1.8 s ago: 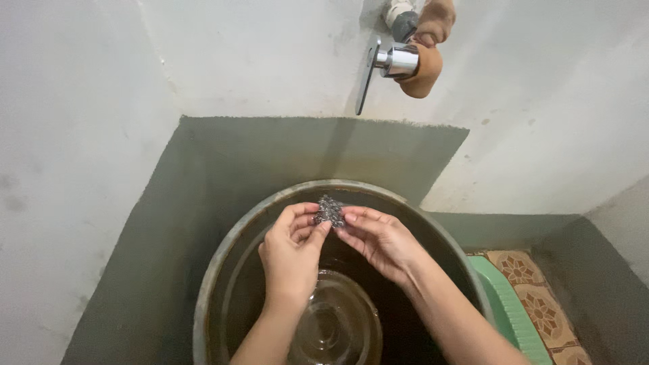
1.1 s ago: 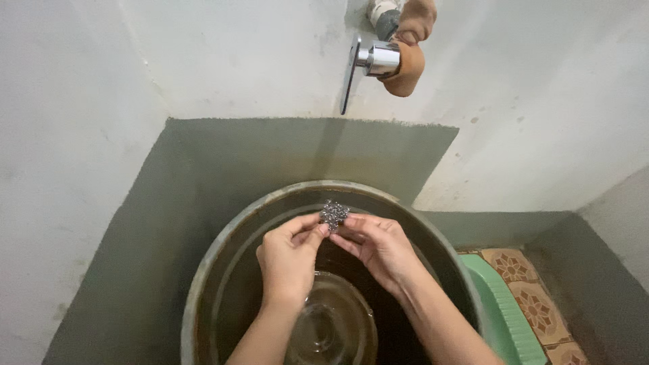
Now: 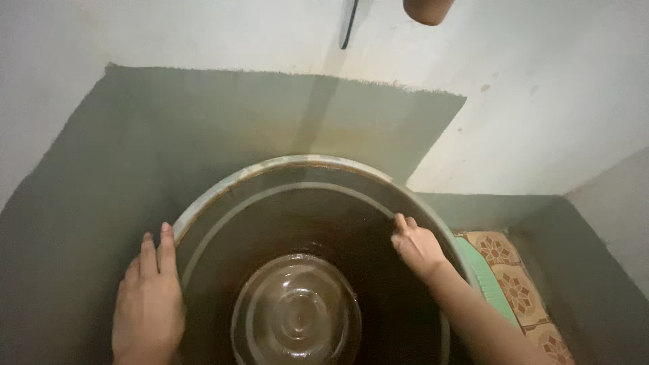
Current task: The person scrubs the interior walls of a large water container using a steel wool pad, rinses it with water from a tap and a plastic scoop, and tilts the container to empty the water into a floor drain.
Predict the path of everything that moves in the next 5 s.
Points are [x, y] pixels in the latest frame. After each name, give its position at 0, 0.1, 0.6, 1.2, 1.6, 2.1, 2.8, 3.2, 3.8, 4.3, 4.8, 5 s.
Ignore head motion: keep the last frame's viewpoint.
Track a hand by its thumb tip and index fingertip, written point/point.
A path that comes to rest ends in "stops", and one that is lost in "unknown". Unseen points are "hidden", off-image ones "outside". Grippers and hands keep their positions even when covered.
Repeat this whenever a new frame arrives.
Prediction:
steel wool pad: hidden hidden [398, 211] [403, 210] [395, 204] [382, 188] [404, 202] [413, 210] [408, 201] [415, 215] [453, 271] [452, 271]
left hand: [164, 289]/[161, 226] [168, 287]/[162, 234] [176, 297]/[171, 233] [179, 282]/[175, 224] [180, 281]/[171, 222] [183, 284]/[180, 229] [187, 281]/[181, 217] [187, 279]/[180, 214] [186, 282]/[183, 221] [185, 284]/[180, 220] [229, 334]/[199, 283] outside/[201, 326]
right hand: [403, 241]/[403, 238] [405, 251]/[409, 248] [407, 251]/[413, 235] [408, 249]/[405, 219] [402, 245]/[405, 236] [392, 211]/[395, 209] [413, 224]/[413, 224] [420, 229]/[423, 227] [410, 224]/[409, 217] [415, 228]/[417, 219] [463, 296]/[463, 295] [463, 296]/[464, 295]

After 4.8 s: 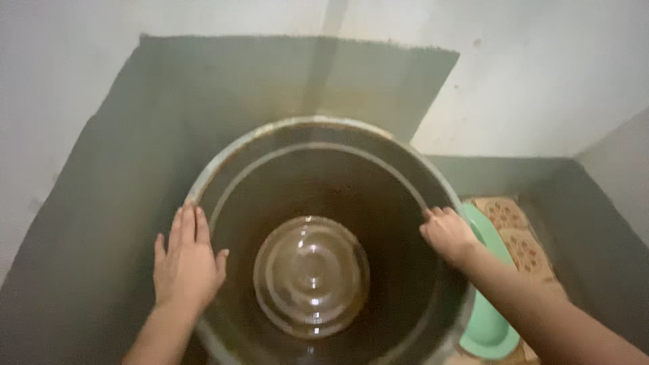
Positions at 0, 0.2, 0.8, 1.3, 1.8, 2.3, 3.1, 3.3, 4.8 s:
left hand: [223, 252]/[195, 208] [231, 278]/[199, 242] [203, 268]/[189, 224] [215, 289]/[189, 233] [214, 287]/[191, 233] [207, 287]/[190, 234] [203, 291]/[188, 241] [210, 286]/[189, 235] [197, 286]/[185, 233]
right hand: [433, 233]/[434, 234] [434, 233]/[435, 234] [427, 268]/[427, 268] [434, 280]/[430, 276] [427, 287]/[423, 279] [412, 310]/[407, 301] [436, 262]/[435, 262] [410, 281]/[412, 280] [408, 302]/[409, 286]

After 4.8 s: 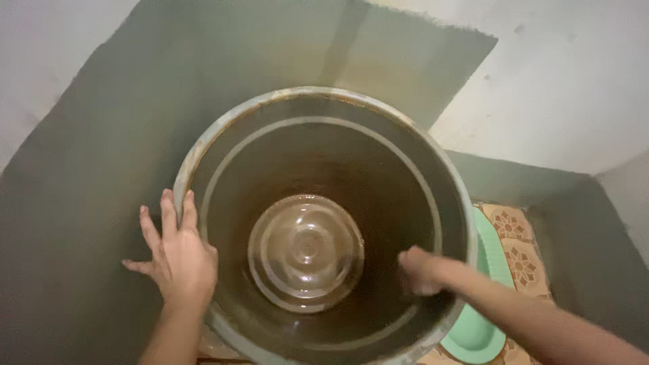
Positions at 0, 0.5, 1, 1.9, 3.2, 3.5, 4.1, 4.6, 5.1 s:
steel wool pad: hidden hidden [223, 264] [199, 238] [193, 247] [222, 295] [266, 325] [232, 259] [203, 202]
left hand: [199, 248]/[189, 196] [193, 246]/[181, 200] [179, 232]/[173, 192] [169, 226]/[164, 188] [154, 237]/[155, 197] [153, 237]/[154, 198] [153, 238]/[146, 199] [153, 244]/[150, 204] [160, 249]/[154, 200]
right hand: [407, 282]/[409, 268] [278, 315]/[273, 311] [228, 270]/[220, 267] [224, 250]/[203, 243] [217, 256]/[201, 249] [247, 293]/[224, 293] [279, 322]/[262, 331] [286, 333]/[282, 332] [211, 225]/[208, 210]

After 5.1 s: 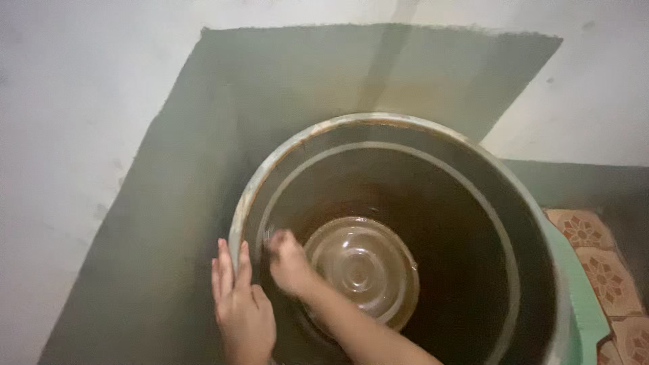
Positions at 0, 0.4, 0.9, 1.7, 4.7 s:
steel wool pad: [271, 238] [273, 225] [298, 239] [295, 240] [344, 206]
left hand: [247, 289]/[240, 242] [246, 298]/[235, 248] [253, 280]/[228, 245] [233, 264]/[213, 225] [251, 280]/[217, 223]
right hand: [280, 261]/[275, 246] [282, 248]/[273, 229] [313, 249]/[296, 242] [304, 245]/[299, 238] [345, 220]/[345, 223]

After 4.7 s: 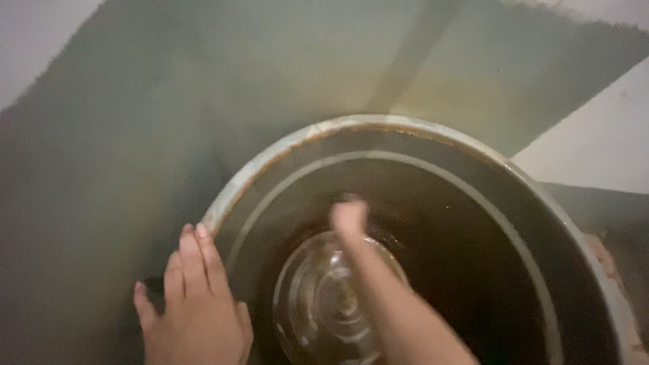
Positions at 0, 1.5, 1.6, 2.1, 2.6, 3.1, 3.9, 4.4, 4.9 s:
steel wool pad: [348, 200] [330, 218] [380, 216] [344, 204] [345, 207] [395, 240] [371, 305] outside outside
left hand: [235, 297]/[197, 222] [236, 289]/[165, 224] [230, 282]/[165, 223] [217, 266]/[179, 218] [237, 269]/[182, 215] [247, 283]/[177, 221] [279, 343]/[257, 254] unknown
right hand: [347, 215]/[347, 219] [371, 232]/[377, 230] [384, 221]/[390, 220] [330, 217]/[329, 215] [351, 224]/[350, 223] [384, 208]/[381, 207] [385, 319]/[379, 305] outside outside

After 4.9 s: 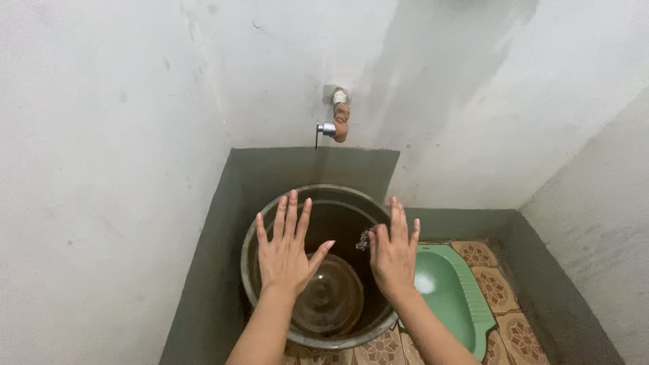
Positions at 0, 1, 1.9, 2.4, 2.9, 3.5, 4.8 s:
steel wool pad: [363, 241] [372, 269] [348, 257] [324, 216] [325, 173] [325, 177] [367, 247]
chrome tap lever handle: [317, 135] [317, 135] [317, 135] [317, 135] [298, 134] [309, 136] [320, 122]
left hand: [331, 242]/[308, 199] [282, 269]/[256, 244] [265, 268]/[246, 258] [291, 145]/[286, 144] [304, 116]/[307, 133] [308, 117]/[308, 132] [265, 259]/[261, 231]
right hand: [372, 233]/[377, 232] [381, 263]/[378, 265] [354, 251]/[351, 255] [334, 211]/[330, 214] [335, 169]/[331, 168] [335, 171]/[335, 168] [375, 244]/[371, 243]

